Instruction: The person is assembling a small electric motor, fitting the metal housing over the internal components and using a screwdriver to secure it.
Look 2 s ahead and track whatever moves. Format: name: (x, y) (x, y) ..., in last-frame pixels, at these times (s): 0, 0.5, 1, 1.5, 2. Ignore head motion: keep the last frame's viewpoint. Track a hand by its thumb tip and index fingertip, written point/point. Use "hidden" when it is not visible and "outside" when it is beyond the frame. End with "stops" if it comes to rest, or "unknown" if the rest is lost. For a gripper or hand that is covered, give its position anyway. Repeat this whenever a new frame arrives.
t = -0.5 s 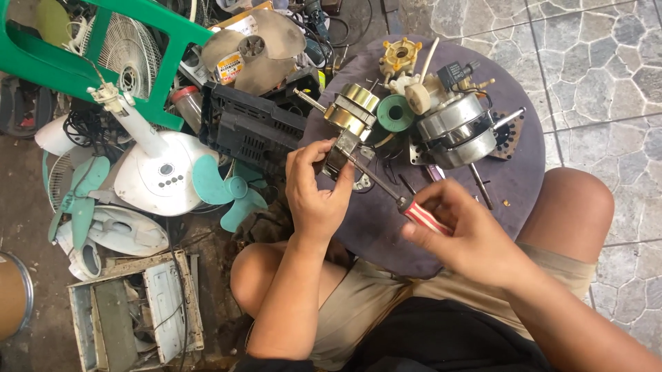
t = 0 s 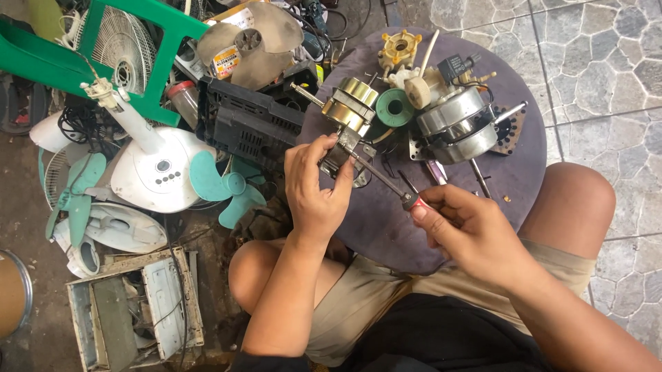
grey metal motor housing: (342, 155) (338, 151) (336, 154) (322, 171) (342, 188)
red and white handled screwdriver: (410, 200) (412, 198) (490, 171) (405, 214) (407, 207)
left hand: (352, 154)/(334, 139) (342, 154)/(316, 130) (332, 156)/(314, 131) (319, 167)/(301, 155) (340, 188)/(321, 175)
right hand: (420, 213)/(414, 208) (425, 214)/(416, 211) (496, 208)/(495, 168) (415, 226)/(414, 200) (412, 226)/(415, 200)

